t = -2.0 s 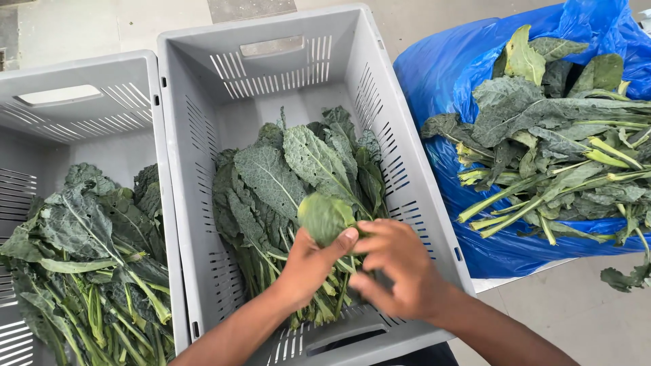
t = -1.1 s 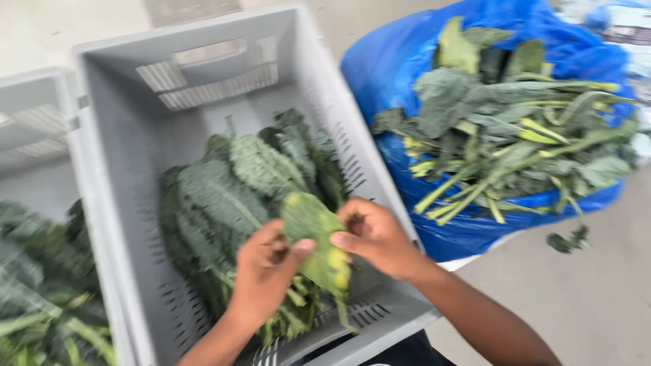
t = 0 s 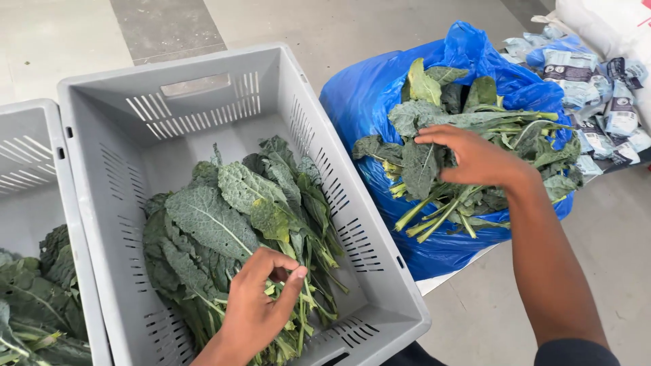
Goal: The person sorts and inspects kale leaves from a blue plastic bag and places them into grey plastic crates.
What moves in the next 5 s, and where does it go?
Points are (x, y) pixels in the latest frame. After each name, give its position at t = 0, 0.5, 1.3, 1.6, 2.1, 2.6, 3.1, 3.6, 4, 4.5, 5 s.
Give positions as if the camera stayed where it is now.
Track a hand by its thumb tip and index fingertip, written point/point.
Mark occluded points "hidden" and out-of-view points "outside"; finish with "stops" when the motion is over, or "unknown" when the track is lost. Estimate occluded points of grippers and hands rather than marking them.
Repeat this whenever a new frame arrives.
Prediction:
dark green kale leaf: (419, 165) (397, 147) (256, 211) (284, 201) (259, 198) stops
long blue-green kale leaf: (463, 122) (463, 122) (463, 122) (463, 122) (463, 122) (463, 122) (463, 122) (453, 114) (446, 108) (525, 74) (257, 220)
left hand: (302, 272)/(292, 269) (291, 272)/(286, 241) (242, 231)/(219, 227) (258, 231)/(247, 225) (284, 243)/(267, 230) (264, 245)/(223, 204) (291, 276)/(281, 249) (299, 284)/(296, 266) (305, 289)/(305, 281) (315, 292)/(304, 263) (286, 259)/(256, 230)
right hand: (443, 174)/(414, 142) (400, 176)/(400, 150) (299, 248)/(294, 218) (308, 231)/(295, 223) (305, 224)/(307, 220) (319, 209)/(329, 194) (411, 132)/(422, 111) (406, 133)/(422, 107) (419, 105)/(426, 101) (615, 23)/(599, 59) (256, 225)/(261, 207)

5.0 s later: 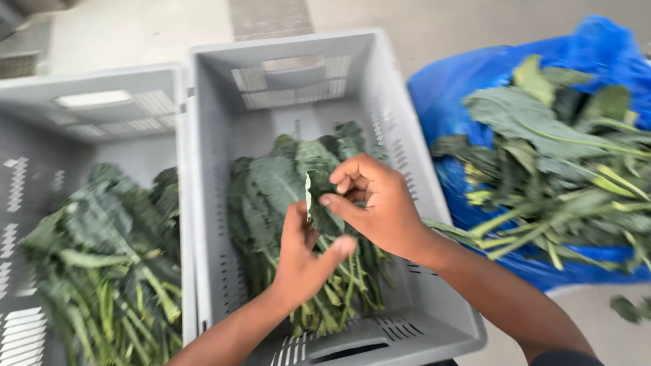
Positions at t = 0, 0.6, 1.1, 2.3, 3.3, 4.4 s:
long blue-green kale leaf: (323, 198) (305, 181) (310, 205) (304, 191) hidden hidden
large pale-veined kale leaf: (521, 122) (521, 122) (521, 122) (528, 122) (323, 172) (317, 184)
left hand: (347, 242)/(321, 207) (289, 187)/(297, 190) (268, 174)/(272, 182) (361, 292)/(367, 254) (325, 200)/(313, 184) (346, 252)/(338, 233)
right hand: (327, 203)/(335, 186) (326, 213)/(328, 200) (331, 235)/(329, 184) (575, 142)/(581, 122) (334, 265)/(330, 246) (543, 175)/(557, 158)

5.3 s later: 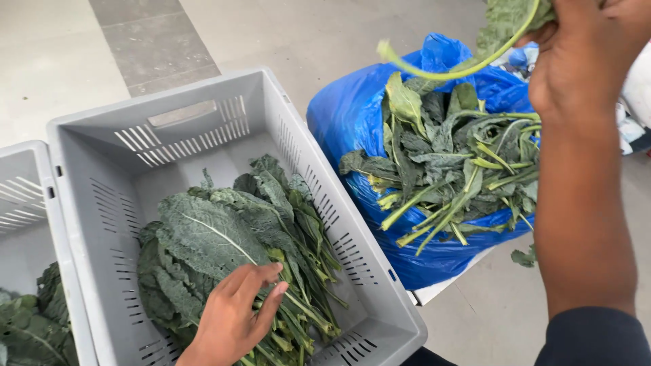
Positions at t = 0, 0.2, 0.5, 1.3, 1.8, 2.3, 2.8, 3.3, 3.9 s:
pale long-stemmed kale leaf: (503, 28) (438, 105) (317, 240) (286, 197) (272, 204) (231, 209) (208, 206) (212, 221) (200, 228)
left hand: (283, 287)/(277, 270) (251, 268)/(237, 248) (267, 271)/(265, 242) (276, 252)/(277, 275) (277, 252)/(265, 248) (244, 237)/(244, 233) (233, 229)/(234, 227) (244, 232)/(242, 223) (244, 231)/(240, 228)
right hand: outside (446, 89)/(432, 64) (320, 215)/(324, 231) (282, 195)/(277, 191) (271, 218)/(272, 204) (261, 251)/(259, 229) (265, 254)/(268, 244) (260, 235)/(259, 240) (263, 235)/(266, 240)

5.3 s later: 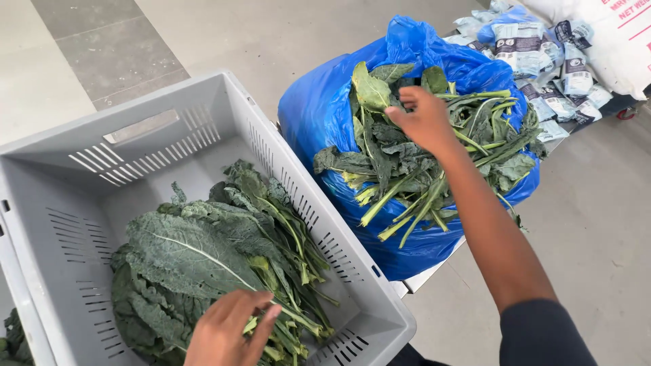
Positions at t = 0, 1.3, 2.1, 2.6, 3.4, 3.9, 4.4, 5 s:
yellow-tipped kale leaf: (373, 91) (237, 219) (210, 235) (232, 188) stops
left hand: (270, 305)/(262, 301) (255, 291)/(228, 248) (216, 259)/(225, 258) (182, 259)/(168, 249) (278, 319)/(274, 310) (278, 318)/(275, 308) (276, 318)/(274, 305) (281, 319)/(277, 302)
right hand: (395, 104)/(403, 89) (249, 239)/(242, 230) (256, 230)/(256, 216) (305, 169)/(305, 154) (372, 195)/(370, 146) (406, 175)/(389, 146) (388, 168)/(383, 142) (362, 213)/(360, 164)

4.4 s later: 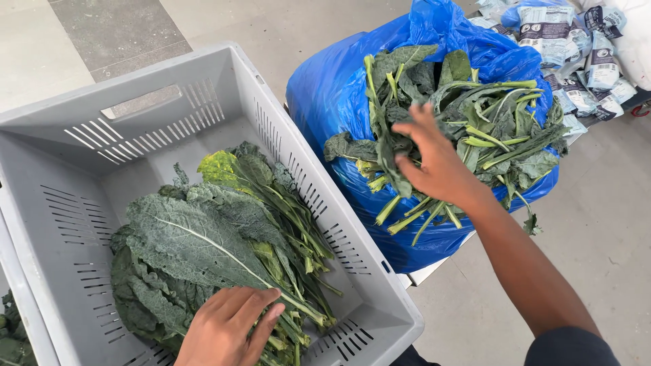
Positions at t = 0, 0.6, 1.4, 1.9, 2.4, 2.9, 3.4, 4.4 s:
bunch of kale leaves: (412, 166) (409, 165) (415, 163) (412, 140) (403, 152) (419, 145) (495, 51) (462, 84)
left hand: (276, 310)/(274, 297) (281, 312)/(277, 294) (281, 314)/(278, 293) (284, 316)/(280, 296) (286, 316)/(282, 295) (287, 316)/(285, 292) (288, 315)/(288, 291) (273, 314)/(274, 289)
right hand: (399, 159)/(396, 130) (370, 205)/(370, 153) (388, 191)/(390, 140) (396, 129)/(401, 130) (377, 164)/(372, 124) (419, 161)/(388, 112) (507, 31)/outside (530, 74)/(513, 63)

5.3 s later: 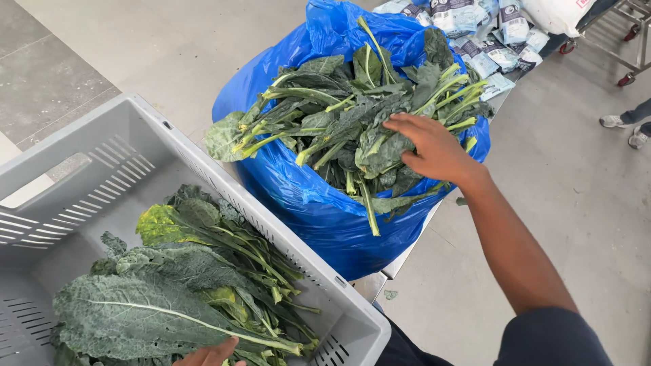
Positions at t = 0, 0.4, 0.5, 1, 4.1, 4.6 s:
broad grey-green kale leaf: (392, 145) (402, 135) (402, 135) (404, 132) (162, 313) (162, 313)
crinkled green kale leaf: hidden hidden hidden (372, 145) (356, 153) outside
right hand: (404, 156)/(386, 123) (422, 145)/(424, 125) (421, 138)/(418, 124) (421, 115)/(415, 109) (374, 123)/(371, 94) outside

